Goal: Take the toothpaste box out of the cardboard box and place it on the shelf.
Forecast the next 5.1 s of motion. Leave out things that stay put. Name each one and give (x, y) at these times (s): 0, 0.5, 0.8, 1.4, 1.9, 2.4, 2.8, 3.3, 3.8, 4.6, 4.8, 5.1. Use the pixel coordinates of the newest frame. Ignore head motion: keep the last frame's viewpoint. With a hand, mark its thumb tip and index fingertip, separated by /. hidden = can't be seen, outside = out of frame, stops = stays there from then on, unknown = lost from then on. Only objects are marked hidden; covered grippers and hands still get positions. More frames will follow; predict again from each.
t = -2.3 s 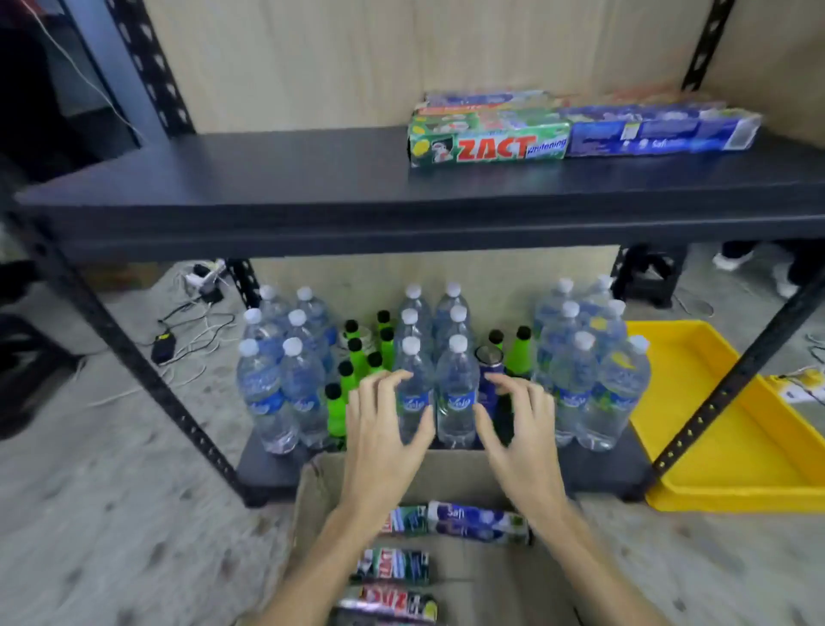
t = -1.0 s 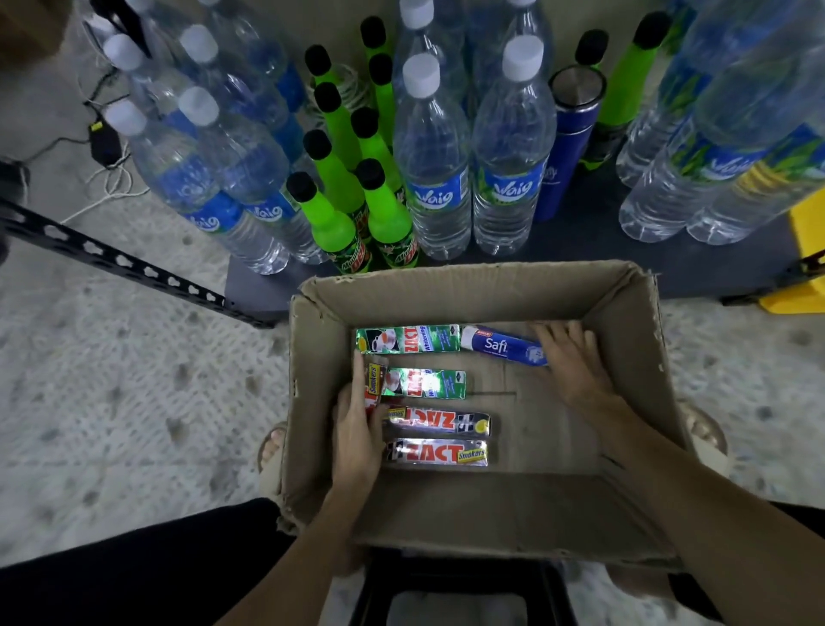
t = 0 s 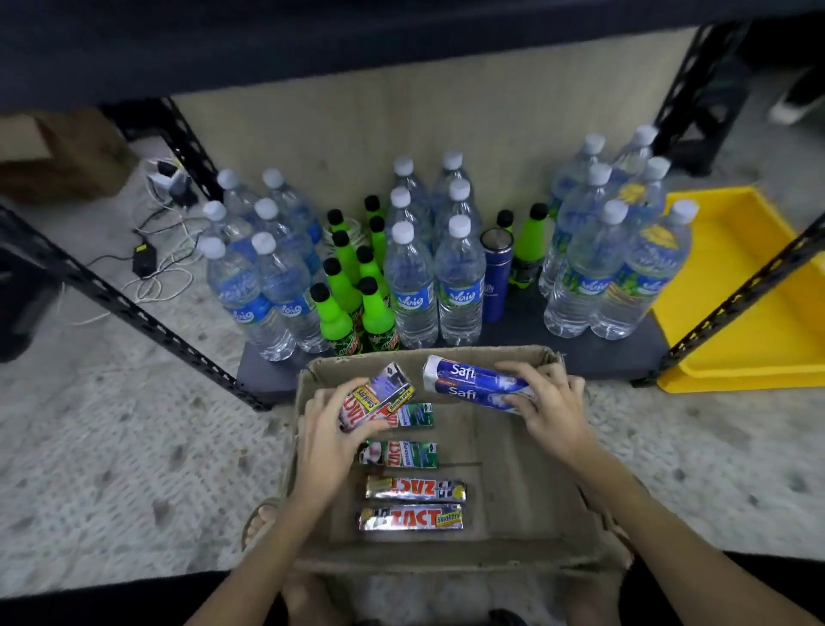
silver Zact Smokers toothpaste box: (375, 396) (290, 173) outside outside outside outside outside outside outside stops
blue Safi toothpaste box: (478, 383) (564, 191) outside outside outside outside outside outside outside stops
left hand: (390, 423)/(368, 382) (304, 242)/(267, 125) outside outside outside outside outside outside outside (428, 181)/(387, 106) (400, 368)/(375, 333) (372, 459)/(353, 443)
right hand: (507, 393)/(499, 365) (621, 205)/(611, 140) outside outside outside outside outside outside outside (489, 190)/(526, 118) (456, 369)/(475, 327) (450, 456)/(458, 419)

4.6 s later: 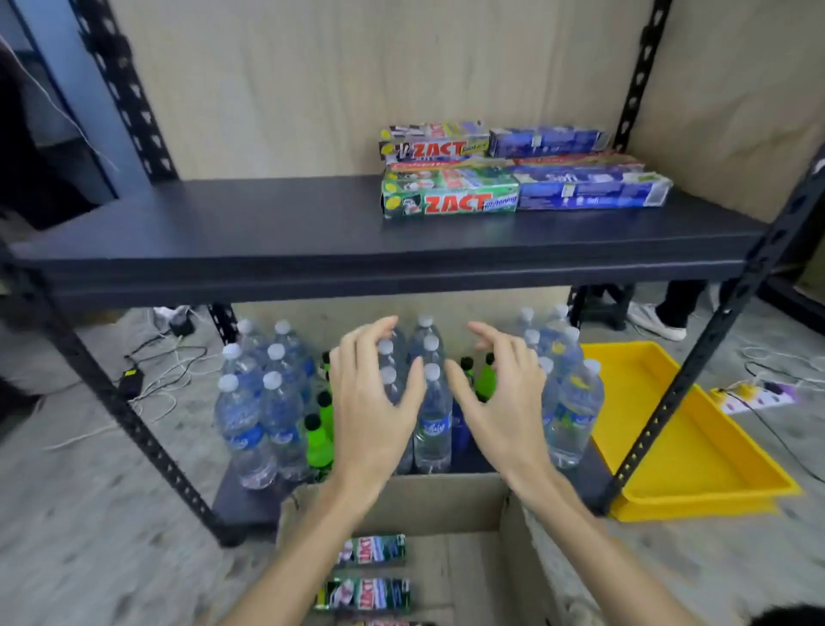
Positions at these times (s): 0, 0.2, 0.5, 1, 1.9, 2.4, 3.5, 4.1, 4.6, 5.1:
green Zact Whitening toothpaste box: (363, 594) (363, 594) (363, 594) (366, 577) (371, 582) (364, 570) (385, 541) (384, 347) (428, 139) (439, 137)
silver Zact Smokers toothpaste box: hidden outside outside outside outside (418, 620) (442, 567) (487, 389) (558, 147) (563, 143)
left hand: (416, 360)/(395, 321) (386, 489)/(366, 459) (348, 595)/(329, 576) (345, 624)/(343, 589) (331, 619)/(344, 580) (322, 607)/(332, 565) (352, 566)/(351, 530) (341, 380)/(331, 336) (393, 165)/(382, 125) (415, 137)/(406, 121)
right hand: (452, 364)/(471, 326) (431, 490)/(445, 454) (425, 588)/(431, 547) outside/(418, 604) outside/(420, 602) (457, 619)/(453, 599) (478, 584)/(466, 519) (548, 408)/(538, 339) (619, 173)/(609, 110) (599, 155)/(593, 119)

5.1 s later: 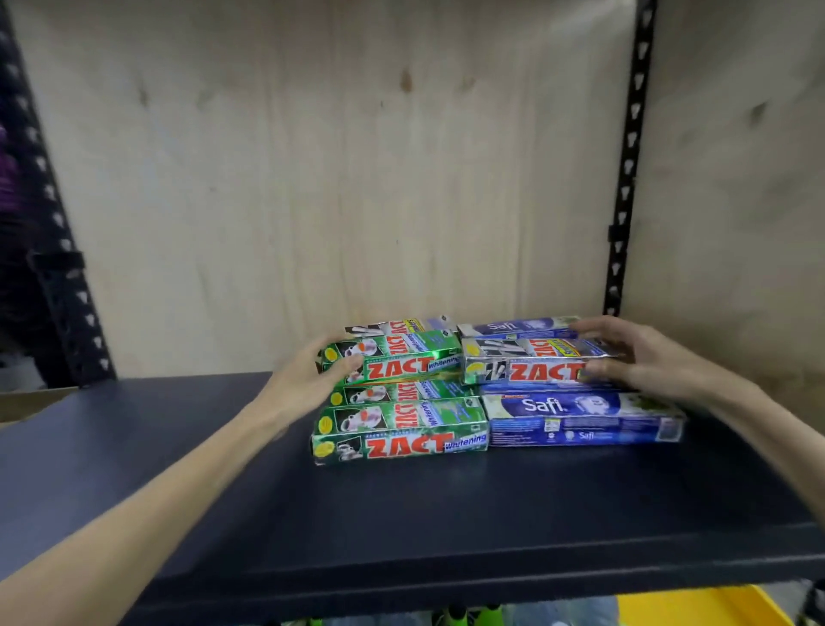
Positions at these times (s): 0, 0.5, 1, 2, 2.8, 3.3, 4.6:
left hand: (362, 357)/(355, 336) (362, 362)/(329, 343) (349, 355)/(327, 337) outside outside outside outside
right hand: (583, 373)/(568, 330) (576, 363)/(577, 323) (573, 366)/(594, 320) outside outside outside outside

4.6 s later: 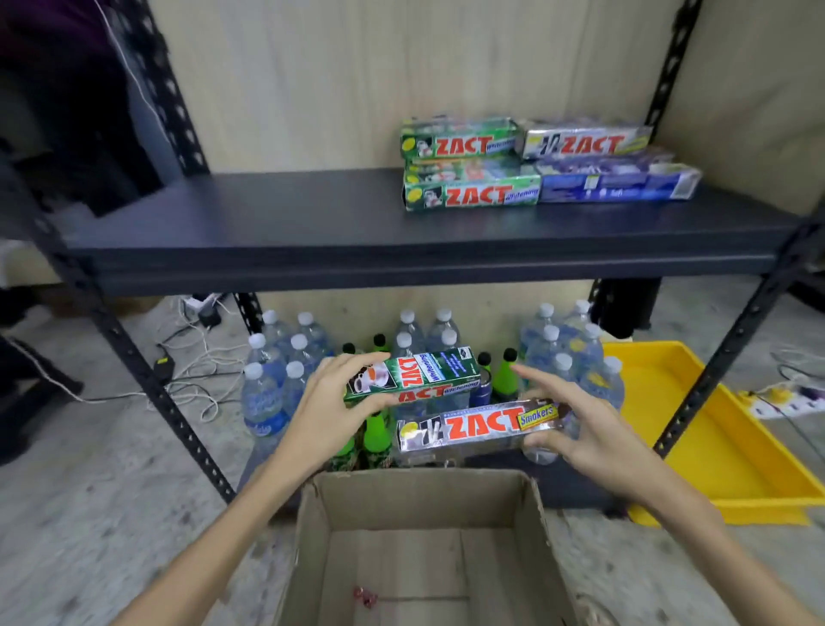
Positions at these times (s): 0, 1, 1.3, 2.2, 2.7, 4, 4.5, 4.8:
green Zact Whitening toothpaste box: (412, 377) (471, 190) (479, 187) (474, 193) (466, 194) (249, 166) (249, 165) (245, 160)
silver Zact Smokers toothpaste box: (478, 427) (611, 206) (611, 211) (605, 204) (630, 201) stops
left hand: (395, 395)/(386, 354) (446, 201)/(445, 176) (459, 205)/(451, 158) (453, 215)/(435, 168) (430, 217)/(412, 161) (221, 176)/(204, 165) (224, 174)/(202, 163) (220, 177)/(195, 157)
right hand: (527, 438)/(519, 366) (671, 190)/(665, 148) (660, 198)/(661, 153) (641, 207)/(650, 158) (511, 195)/(518, 155) (278, 172)/(281, 139) (284, 165)/(295, 128) (291, 175)/(309, 136)

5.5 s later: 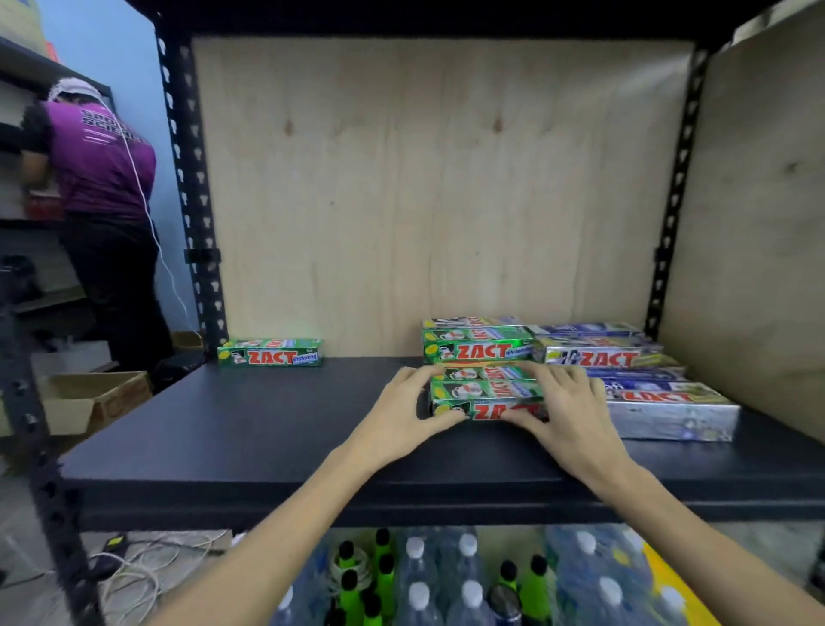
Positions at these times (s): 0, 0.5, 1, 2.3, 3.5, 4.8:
green Zact Whitening toothpaste box: (487, 400) (479, 402) (318, 400) (264, 363) (262, 356) (262, 356)
green Zact Whitening toothpaste box: (483, 374) (483, 374) (483, 374) (483, 374) (483, 374) (437, 387)
left hand: (463, 412)/(446, 366) (440, 412)/(424, 361) (265, 411)/(268, 375) (229, 367)/(217, 349) (247, 382)/(233, 348) (397, 398)/(385, 369)
right hand: (504, 410)/(524, 367) (501, 416)/(522, 378) (352, 406)/(351, 368) (283, 369)/(301, 354) (312, 394)/(334, 360) (465, 394)/(492, 354)

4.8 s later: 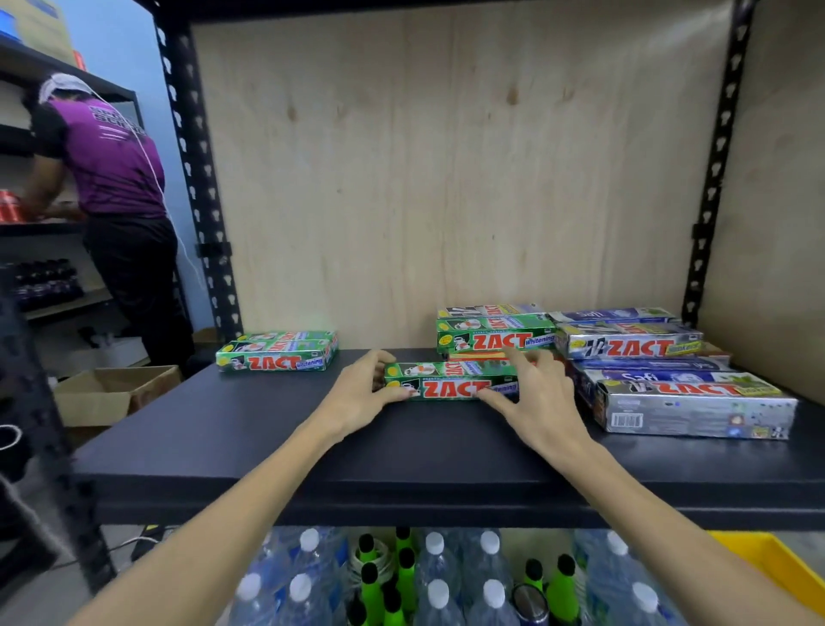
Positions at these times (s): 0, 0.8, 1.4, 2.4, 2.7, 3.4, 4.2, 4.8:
green Zact Whitening toothpaste box: (496, 333) (496, 333) (496, 333) (496, 333) (496, 333) (496, 333) (485, 335) (393, 394)
green Zact Whitening toothpaste box: (451, 379) (274, 373) (269, 369) (262, 367) stops
left hand: (409, 391)/(397, 360) (226, 384)/(214, 358) (238, 379)/(208, 350) (249, 383)/(207, 337) (310, 373)/(292, 340) (452, 357)/(417, 329) (450, 337)/(440, 317) (339, 393)/(335, 367)
right hand: (480, 386)/(509, 343) (294, 382)/(322, 341) (289, 378)/(310, 343) (309, 376)/(347, 346) (392, 372)/(413, 354) (503, 346)/(536, 324) (511, 341)/(541, 309) (434, 405)/(458, 352)

